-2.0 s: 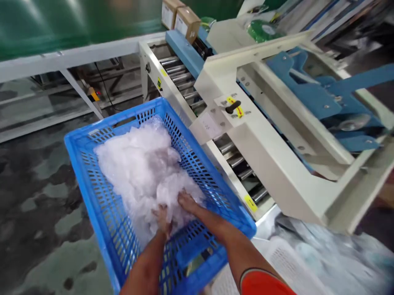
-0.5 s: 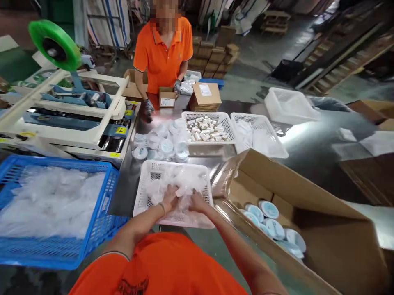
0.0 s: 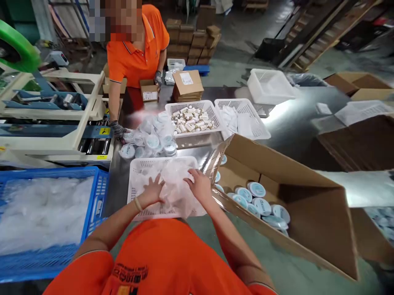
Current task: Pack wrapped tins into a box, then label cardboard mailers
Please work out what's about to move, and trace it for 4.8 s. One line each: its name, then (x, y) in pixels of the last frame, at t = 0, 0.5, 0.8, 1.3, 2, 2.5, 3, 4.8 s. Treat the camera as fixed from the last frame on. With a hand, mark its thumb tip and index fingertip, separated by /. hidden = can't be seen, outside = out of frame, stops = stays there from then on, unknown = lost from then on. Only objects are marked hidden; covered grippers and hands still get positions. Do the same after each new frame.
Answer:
clear bubble wrap bag: hidden (191, 164) (208, 165) (241, 171) (246, 169) (239, 156) (131, 132) hidden
stack of round white tins: hidden hidden hidden (246, 204) (287, 175) (242, 158) (132, 133) hidden
left hand: (164, 204)/(165, 183) (166, 192)/(166, 179) (206, 178)/(203, 177) (230, 168)/(237, 162) (245, 172)/(250, 164) (235, 164)/(240, 149) (136, 128)/(134, 122) (222, 159)/(215, 154)
right hand: (186, 178)/(187, 172) (196, 153)/(199, 158) (221, 153)/(219, 161) (240, 192)/(242, 189) (295, 185)/(298, 171) (244, 162)/(243, 151) (199, 182)/(198, 174) (251, 170)/(242, 169)

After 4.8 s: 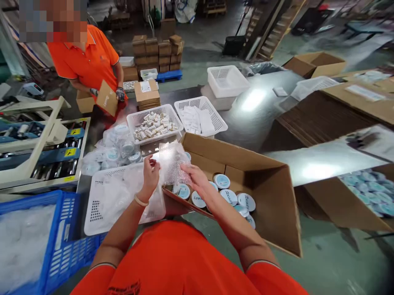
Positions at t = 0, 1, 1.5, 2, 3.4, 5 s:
clear bubble wrap bag: (171, 163) (147, 164) (148, 173) (147, 165) (87, 153) hidden
stack of round white tins: hidden hidden hidden (148, 158) (87, 153) hidden
left hand: (159, 160)/(155, 156) (140, 169)/(145, 170) (139, 171)/(145, 163) (144, 169)/(144, 158) (80, 156)/(82, 144) (157, 159)/(150, 155)

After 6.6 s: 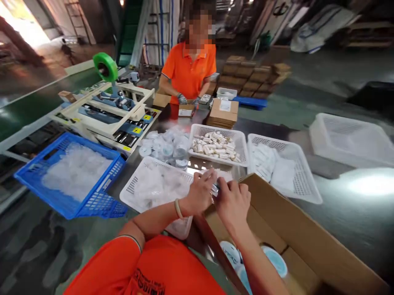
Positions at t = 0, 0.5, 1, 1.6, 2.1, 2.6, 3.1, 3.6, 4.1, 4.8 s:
clear bubble wrap bag: (217, 180) (137, 144) hidden hidden hidden hidden hidden hidden hidden hidden
stack of round white tins: (215, 188) (137, 144) hidden hidden hidden hidden hidden hidden hidden hidden
clear bubble wrap bag: hidden hidden hidden (159, 161) (233, 222) (232, 235) (243, 215) (241, 189) (212, 194) (186, 171)
stack of round white tins: hidden hidden hidden hidden hidden (260, 252) (241, 240) (274, 240) (240, 198) (186, 173)
left hand: (209, 192)/(221, 177) (138, 149)/(138, 138) (155, 170)/(156, 165) (162, 170)/(165, 170) (226, 233)/(226, 240) (221, 228)/(227, 222) (243, 212)/(240, 210) (217, 189)/(231, 184) (209, 185)/(212, 188) (177, 172)/(184, 162)
right hand: (216, 187)/(215, 179) (182, 194)/(182, 187) (171, 215)/(169, 207) (235, 220)/(232, 214) unknown

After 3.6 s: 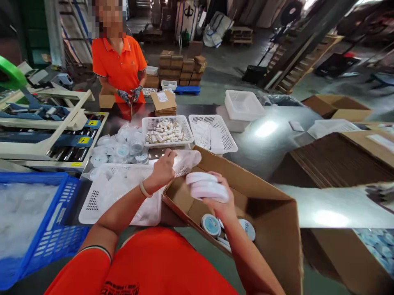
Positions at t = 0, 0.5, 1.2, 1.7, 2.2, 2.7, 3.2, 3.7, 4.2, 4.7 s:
clear bubble wrap bag: (185, 161) (163, 174) (140, 163) (105, 151) hidden hidden hidden hidden hidden hidden
stack of round white tins: (206, 187) (176, 167) (141, 164) (105, 151) hidden hidden hidden hidden hidden hidden
clear bubble wrap bag: hidden hidden hidden hidden (148, 178) (185, 162) (209, 189) (199, 184) (190, 174) (183, 173)
stack of round white tins: hidden hidden hidden hidden hidden hidden (217, 221) (220, 202) (224, 180) (191, 170)
left hand: (169, 168)/(178, 159) (160, 167)/(162, 168) (132, 168)/(137, 155) (111, 152)/(111, 148) (141, 178)/(144, 165) (174, 161)/(169, 159) (198, 193)/(204, 187) (189, 187)/(194, 190) (183, 178)/(186, 175) (180, 178)/(185, 166)
right hand: (201, 196)/(203, 179) (169, 177)/(179, 159) (142, 164)/(139, 152) (146, 198)/(144, 188) (155, 169)/(158, 174) (182, 175)/(185, 179) (208, 182)/(211, 193) unknown

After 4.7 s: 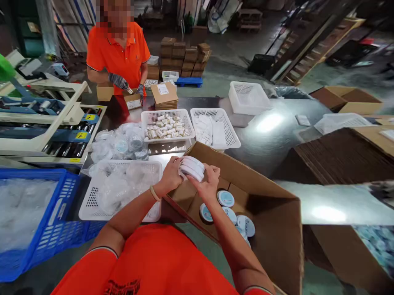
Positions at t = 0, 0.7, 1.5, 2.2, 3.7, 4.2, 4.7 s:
clear bubble wrap bag: (183, 171) (132, 136) hidden hidden hidden hidden hidden
stack of round white tins: (192, 169) (123, 136) hidden hidden hidden hidden hidden
clear bubble wrap bag: hidden hidden (135, 169) (173, 168) (190, 197) (192, 184) (185, 176)
stack of round white tins: hidden hidden hidden hidden (223, 210) (214, 209) (195, 172)
left hand: (180, 176)/(185, 164) (133, 143)/(138, 129) (130, 158)/(130, 161) (170, 155)/(162, 156) (191, 196)/(190, 195) (181, 182)/(188, 181) (184, 174)/(189, 169)
right hand: (188, 173)/(197, 164) (165, 159)/(168, 150) (140, 174)/(142, 166) (184, 171)/(185, 170) (217, 199)/(224, 205) (212, 208)/(219, 206) (192, 178)/(201, 168)

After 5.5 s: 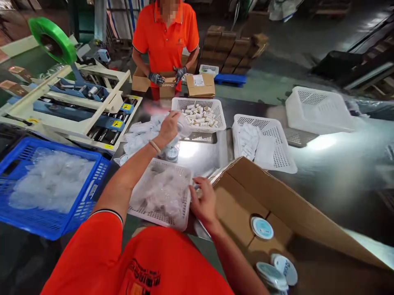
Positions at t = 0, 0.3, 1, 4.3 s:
clear bubble wrap bag: (182, 125) (150, 130) hidden hidden
stack of round white tins: (182, 125) (150, 131) hidden hidden
clear bubble wrap bag: hidden hidden (184, 178) (241, 207)
left hand: (172, 125)/(182, 118) (150, 134)/(154, 131) (180, 175)/(178, 173) (227, 203)/(230, 196)
right hand: (193, 184)/(192, 179) (173, 174)/(175, 170) (196, 166)/(196, 171) unknown

